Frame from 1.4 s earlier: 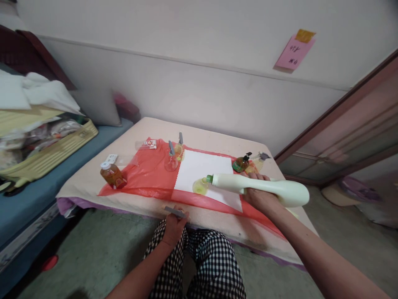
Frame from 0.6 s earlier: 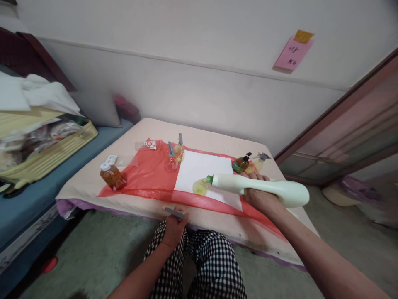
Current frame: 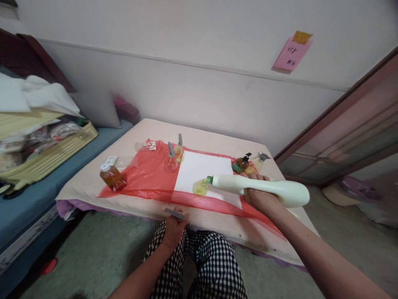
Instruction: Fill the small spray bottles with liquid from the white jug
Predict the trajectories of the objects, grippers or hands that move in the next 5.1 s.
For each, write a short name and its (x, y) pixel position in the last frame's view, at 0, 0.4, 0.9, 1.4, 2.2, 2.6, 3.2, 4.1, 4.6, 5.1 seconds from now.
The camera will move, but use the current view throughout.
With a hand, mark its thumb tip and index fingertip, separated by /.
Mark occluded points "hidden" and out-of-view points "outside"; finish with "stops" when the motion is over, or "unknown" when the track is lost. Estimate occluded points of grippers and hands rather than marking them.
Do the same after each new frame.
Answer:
white detergent jug with green spout: (261, 189) (261, 188) (262, 188) (261, 188) (261, 188) (262, 187) (262, 188) (256, 189) (232, 173) (232, 173)
right hand: (248, 187)/(242, 177) (247, 186)/(242, 177) (248, 186)/(242, 176) (247, 185)/(242, 173) (247, 184)/(241, 174) (246, 183)/(241, 174) (246, 183)/(241, 175) (243, 197)/(244, 189) (230, 174)/(230, 172) (201, 202)/(214, 190)

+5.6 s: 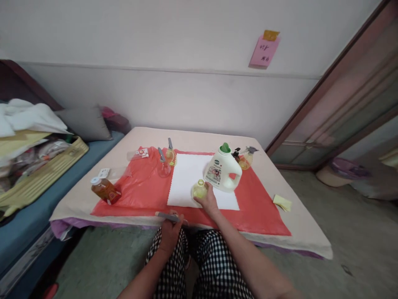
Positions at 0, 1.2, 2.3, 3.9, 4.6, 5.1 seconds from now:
yellow translucent spray bottle: (200, 190) (201, 228) (202, 234) (197, 237) (201, 241) (201, 243)
grey trigger spray head: (169, 217) (177, 218) (176, 212) (165, 212) (172, 209) (178, 206)
left hand: (182, 216)/(179, 221) (194, 214)/(200, 211) (193, 213)/(198, 209) (186, 211)/(189, 214) (192, 211)/(194, 213) (198, 211)/(202, 212)
right hand: (195, 198)/(204, 183) (201, 238)/(201, 211) (200, 240)/(203, 223) (197, 260)/(206, 222) (195, 267)/(207, 225) (222, 236)/(196, 235)

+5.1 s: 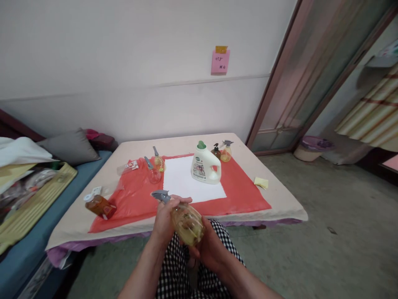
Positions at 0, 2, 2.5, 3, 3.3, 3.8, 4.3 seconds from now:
yellow translucent spray bottle: (188, 224) (239, 172) (235, 161) stops
grey trigger spray head: (162, 196) (247, 160) (238, 151) stops
pink translucent spray bottle: (154, 175) (154, 175) (154, 175) (154, 175) (154, 175) (155, 175) (171, 178)
left hand: (179, 197)/(184, 198) (176, 215)/(175, 209) unknown
right hand: (201, 213)/(183, 219) (237, 173)/(243, 166) (235, 158)/(237, 155) (235, 194)/(236, 191) (231, 216)/(229, 212) unknown

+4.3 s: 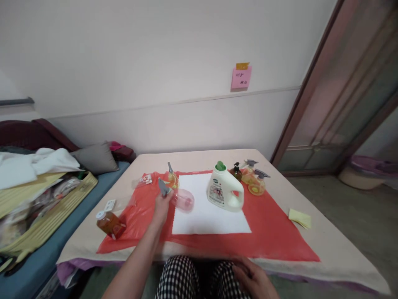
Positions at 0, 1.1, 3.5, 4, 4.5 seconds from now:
white detergent jug with green spout: (225, 189) (225, 189) (224, 185) (234, 194) (258, 205)
pink translucent spray bottle: (183, 200) (214, 287) (205, 215) stops
grey trigger spray head: (164, 188) (173, 248) hidden (168, 248) (165, 248)
left hand: (173, 189)/(173, 190) (190, 249)/(193, 250) unknown
right hand: (233, 262)/(228, 259) outside/(225, 282) (222, 202)/(234, 195) (224, 198)/(228, 192) (249, 211)/(243, 196)

